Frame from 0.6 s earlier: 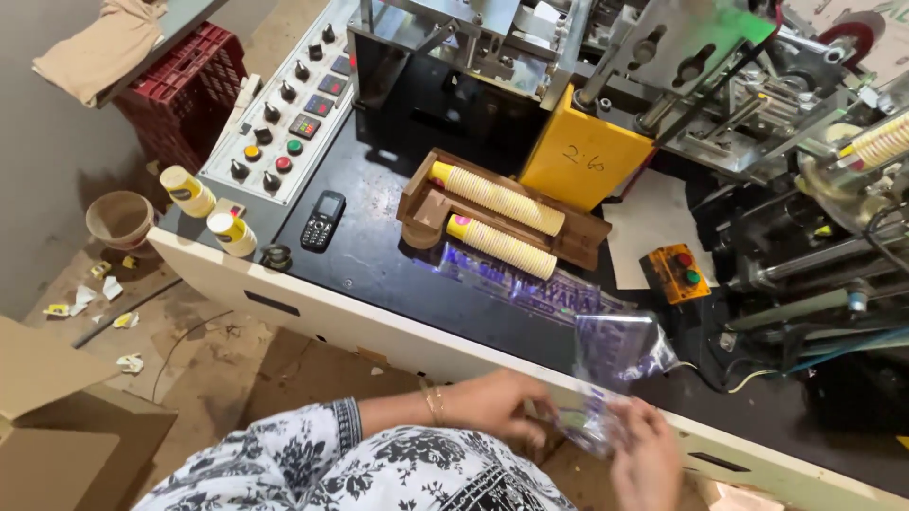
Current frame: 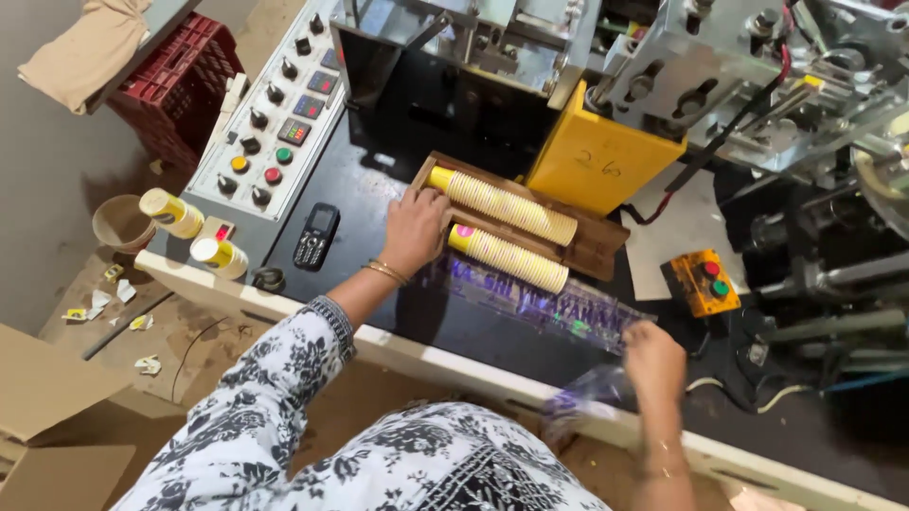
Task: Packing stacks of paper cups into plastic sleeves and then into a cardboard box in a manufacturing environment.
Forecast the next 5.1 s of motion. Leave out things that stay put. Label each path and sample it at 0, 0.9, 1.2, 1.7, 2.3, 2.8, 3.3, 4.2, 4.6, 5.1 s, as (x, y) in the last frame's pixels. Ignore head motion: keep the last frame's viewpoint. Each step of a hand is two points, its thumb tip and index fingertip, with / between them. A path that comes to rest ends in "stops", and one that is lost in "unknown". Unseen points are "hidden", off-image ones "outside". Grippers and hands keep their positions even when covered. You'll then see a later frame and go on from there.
long stack of yellow paper cups: (503, 206) (517, 246) (492, 366) (630, 503) outside outside outside outside outside outside
clear plastic sleeve with purple print: (589, 397) (579, 364) (544, 437) (774, 455) (908, 510) outside outside outside outside outside
left hand: (441, 224)/(443, 209) (464, 185)/(479, 153) (543, 248)/(574, 218) (748, 414)/(759, 367) outside outside outside outside outside outside
right hand: (629, 333)/(632, 330) (599, 344)/(591, 355) outside (839, 436)/(857, 433) outside outside outside outside outside outside

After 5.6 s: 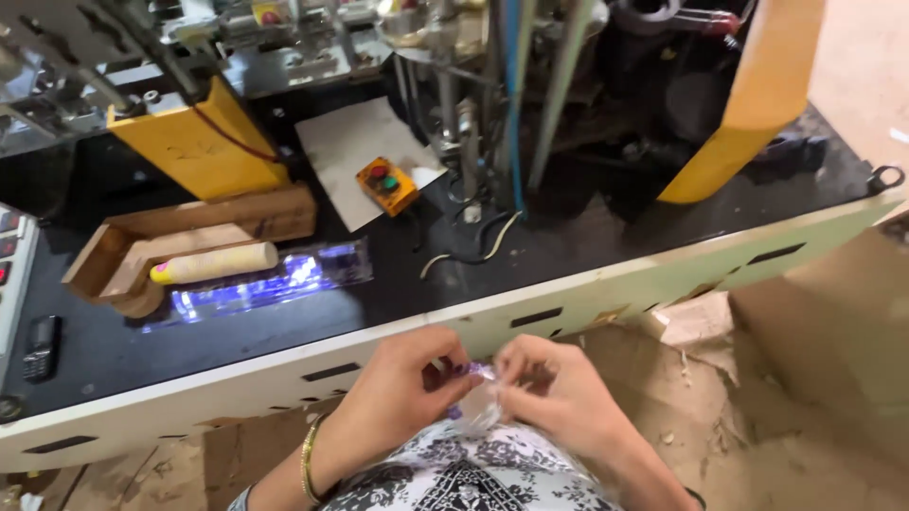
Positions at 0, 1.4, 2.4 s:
long stack of yellow paper cups: (480, 407) hidden (377, 464)
clear plastic sleeve with purple print: (477, 395) (645, 341) (378, 473)
left hand: (468, 378)/(453, 365) (619, 332)/(633, 315) (367, 481)/(365, 473)
right hand: (498, 380)/(514, 382) (647, 322)/(640, 310) (385, 484)/(390, 471)

